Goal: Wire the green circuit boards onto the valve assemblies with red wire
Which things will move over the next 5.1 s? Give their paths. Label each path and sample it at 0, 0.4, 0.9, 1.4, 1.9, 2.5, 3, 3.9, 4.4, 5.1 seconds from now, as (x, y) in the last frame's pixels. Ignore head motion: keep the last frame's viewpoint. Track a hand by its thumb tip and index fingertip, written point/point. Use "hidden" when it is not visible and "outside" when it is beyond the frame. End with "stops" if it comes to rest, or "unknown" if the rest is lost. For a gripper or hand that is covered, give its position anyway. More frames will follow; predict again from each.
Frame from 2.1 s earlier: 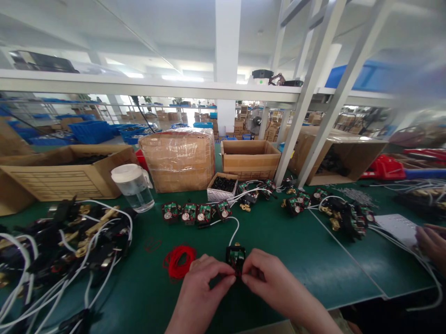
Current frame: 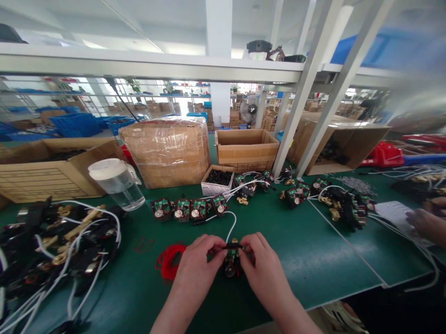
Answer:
right hand: (245, 251)/(240, 249) (243, 250)/(239, 250) (244, 247)/(240, 248) (241, 247)/(237, 249) (237, 248)/(234, 247) (233, 249)/(231, 248) (232, 246)/(230, 248) (232, 247)/(231, 248) (245, 235)/(240, 238) (242, 249)/(237, 244)

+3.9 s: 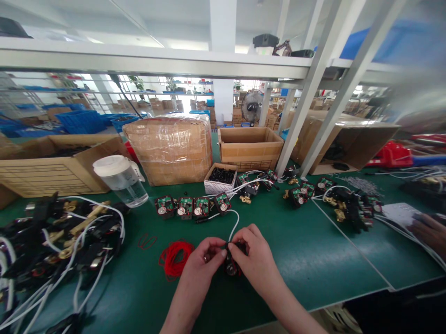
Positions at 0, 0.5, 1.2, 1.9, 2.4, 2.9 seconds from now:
left hand: (228, 249)/(226, 245) (229, 247)/(231, 239) (230, 244)/(231, 239) (226, 251)/(228, 239) (227, 261)/(228, 244) (226, 265)/(226, 246)
right hand: (234, 245)/(233, 247) (248, 234)/(243, 237) (245, 248)/(240, 243) (247, 251)/(240, 245) (248, 261)/(240, 248) (250, 265)/(240, 247)

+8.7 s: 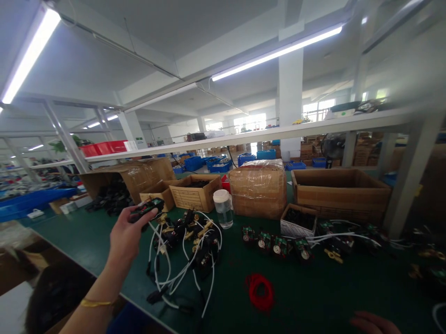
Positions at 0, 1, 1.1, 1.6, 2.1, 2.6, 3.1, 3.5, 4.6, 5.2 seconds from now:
valve assembly with green circuit board and white cable: (147, 210) (267, 275) (290, 284) (325, 308) stops
left hand: (155, 209)/(143, 208) (276, 285)/(256, 263) (301, 291)/(280, 270) (328, 327)/(299, 274) (271, 305)/(277, 289) (275, 294)/(281, 305) (301, 332)/outside (283, 325)/(290, 330) outside (273, 326)/outside

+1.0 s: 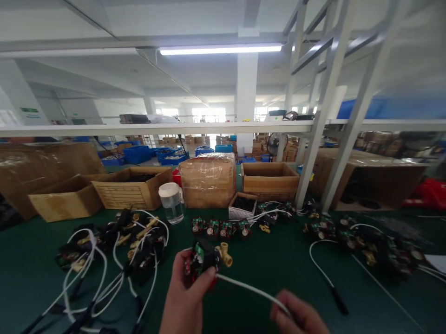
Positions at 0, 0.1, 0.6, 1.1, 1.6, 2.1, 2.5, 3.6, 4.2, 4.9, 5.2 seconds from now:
valve assembly with green circuit board and white cable: (204, 258) (227, 260) (254, 270) stops
thin red wire loop: hidden hidden hidden hidden hidden (251, 323) (237, 310) (235, 322) (220, 314) (224, 320) (226, 323)
left hand: (213, 264)/(197, 250) (236, 263)/(222, 251) (256, 283)/(239, 250) (215, 283)/(221, 268) (218, 273)/(223, 280) (234, 295)/(236, 303) (222, 296)/(229, 298) (223, 310)/(227, 321) (213, 300)/(212, 308) (206, 292)/(212, 295) (205, 283)/(219, 279)
right hand: (276, 310)/(273, 319) (286, 272)/(286, 283) (266, 236)/(261, 230) (279, 262)/(273, 245) (281, 270)/(274, 254) (281, 275)/(272, 263) (281, 281)/(272, 267) (255, 328)/(243, 323) (234, 318)/(226, 317) (228, 305)/(223, 305) (231, 321)/(226, 322)

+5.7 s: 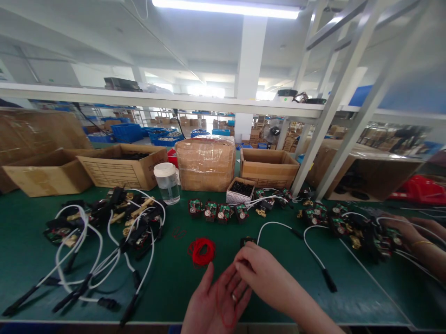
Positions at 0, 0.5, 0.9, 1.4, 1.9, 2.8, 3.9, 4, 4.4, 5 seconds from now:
thin red wire loop: (227, 302) (230, 298) (232, 296) (231, 292) (237, 298) (251, 257) (255, 273) (254, 267) (255, 261) (251, 249)
left hand: (217, 263)/(242, 263) (215, 261)/(240, 249) (219, 265)/(241, 253) (210, 262)/(236, 249) (222, 266)/(249, 257) (238, 255)/(247, 248) (248, 273)/(247, 275) (248, 268)/(248, 270) (251, 260)/(252, 263) (243, 248)/(246, 251)
right hand: (242, 265)/(237, 272) (245, 290)/(240, 290) (251, 285)/(247, 289) (259, 274)/(255, 282) (250, 283)/(245, 286) (265, 256)/(265, 258) (265, 275)/(264, 276) (265, 266)/(265, 269) (260, 265)/(259, 264) (259, 249)/(257, 250)

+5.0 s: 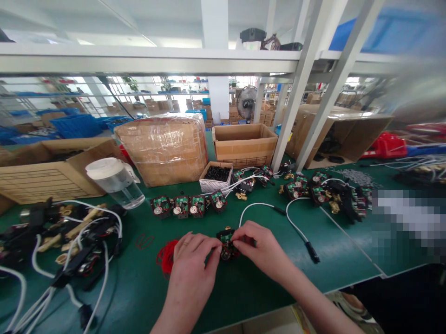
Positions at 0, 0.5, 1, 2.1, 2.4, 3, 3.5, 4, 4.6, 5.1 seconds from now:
thin red wire loop: (227, 246) (226, 242) (226, 240) (226, 234) stops
left hand: (218, 247)/(222, 250) (215, 239)/(221, 243) (217, 236)/(222, 237) stops
right hand: (237, 243)/(234, 245) (235, 240)/(232, 240) (236, 235)/(233, 239) (234, 234)/(234, 233) (234, 229)/(235, 231) (232, 233)/(232, 232) (230, 232)/(232, 232) (231, 234)/(232, 232) (232, 232)/(231, 232) (229, 235)/(230, 232)

